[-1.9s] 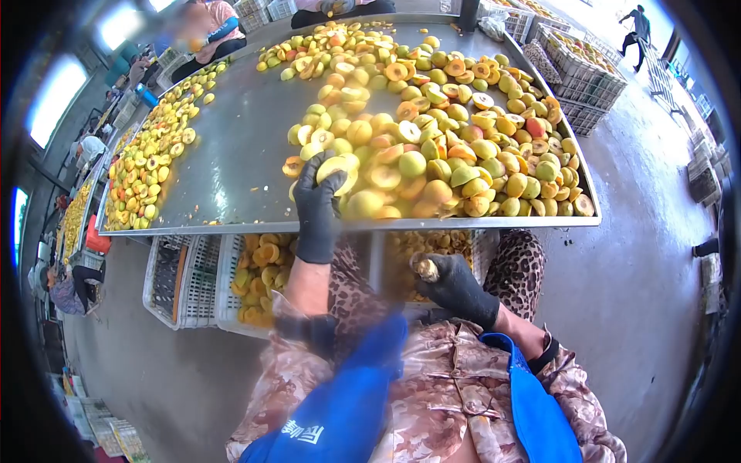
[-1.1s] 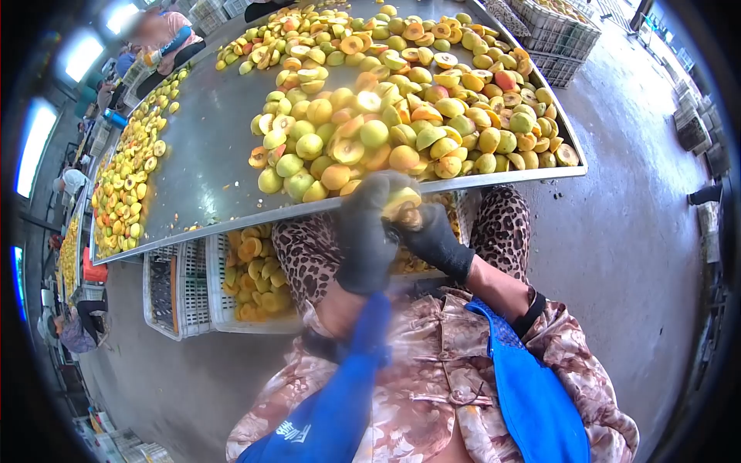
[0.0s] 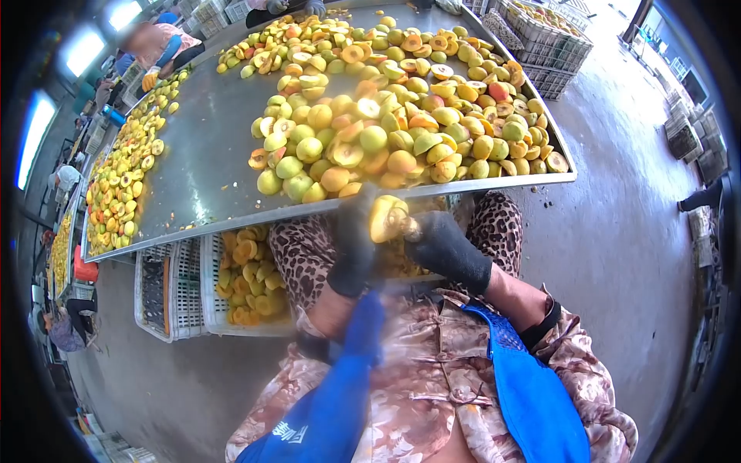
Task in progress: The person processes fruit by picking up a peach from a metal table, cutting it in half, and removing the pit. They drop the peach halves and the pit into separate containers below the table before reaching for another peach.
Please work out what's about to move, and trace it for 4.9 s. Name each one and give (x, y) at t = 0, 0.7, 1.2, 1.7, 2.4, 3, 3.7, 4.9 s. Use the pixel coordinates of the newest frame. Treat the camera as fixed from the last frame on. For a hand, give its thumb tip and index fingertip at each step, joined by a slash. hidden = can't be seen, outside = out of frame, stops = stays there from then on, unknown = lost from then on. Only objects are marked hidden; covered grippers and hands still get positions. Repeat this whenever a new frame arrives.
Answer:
yellow-green peach half: (387, 218) (401, 227) (408, 194) (406, 216) (422, 237) hidden hidden hidden
small metal pitting knife: (408, 227) (418, 237) hidden hidden hidden hidden hidden (442, 205)
left hand: (369, 189)/(390, 196) (395, 211)/(396, 196) (369, 176)/(400, 173) (373, 179)/(406, 192) (406, 179)/(427, 212) (203, 257)/(211, 248) (281, 184)/(262, 175) (334, 194)/(365, 186)
right hand: (404, 242)/(408, 238) (407, 254)/(408, 249) (396, 222)/(396, 221) (380, 242)/(371, 230) (408, 275)/(388, 222) (429, 234)/(437, 232) (376, 228)/(375, 220) (434, 218)/(429, 217)

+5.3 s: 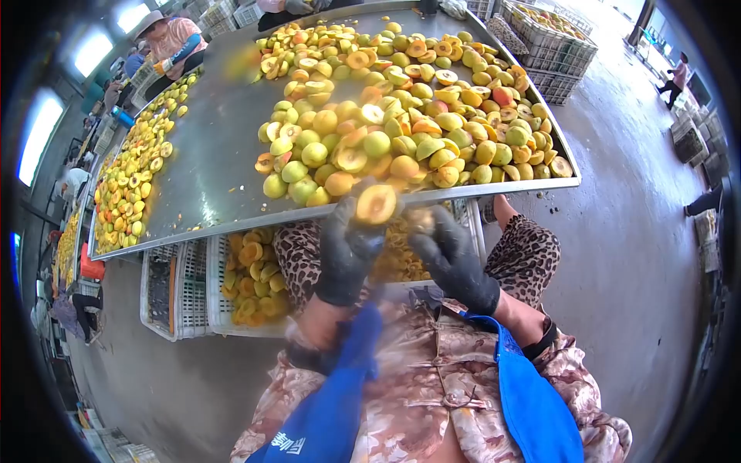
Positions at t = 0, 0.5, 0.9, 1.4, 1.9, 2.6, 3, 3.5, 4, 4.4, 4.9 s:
yellow-orange peach half: (375, 205) (388, 209) (407, 215) (447, 221) (438, 232) (252, 254) hidden hidden hidden hidden hidden
orange-red peach half: hidden hidden hidden hidden hidden hidden hidden (418, 102) (391, 170) (390, 214) (401, 224)
small metal pitting knife: (419, 219) (402, 221) (415, 234) (436, 235) (422, 241) (409, 247) (427, 255) (466, 249) (423, 213) (416, 226) (416, 231)
left hand: (345, 199)/(372, 184) (357, 191)/(388, 188) (382, 188)/(408, 206) (423, 192)/(443, 201) (421, 197)/(432, 218) (228, 240)/(238, 233) (361, 102)/(343, 87) (413, 95)/(416, 94) (365, 169)/(384, 151) (362, 177)/(399, 191) (389, 191)/(402, 199)
right hand: (412, 237)/(417, 226) (391, 241)/(405, 191) (405, 252)/(406, 214) (428, 252)/(446, 195) (427, 262)/(408, 249) (411, 279)/(412, 266) (424, 271)/(433, 256) (462, 260)/(468, 251) (417, 227)/(417, 209) (416, 242)/(421, 230) (417, 246)/(418, 239)

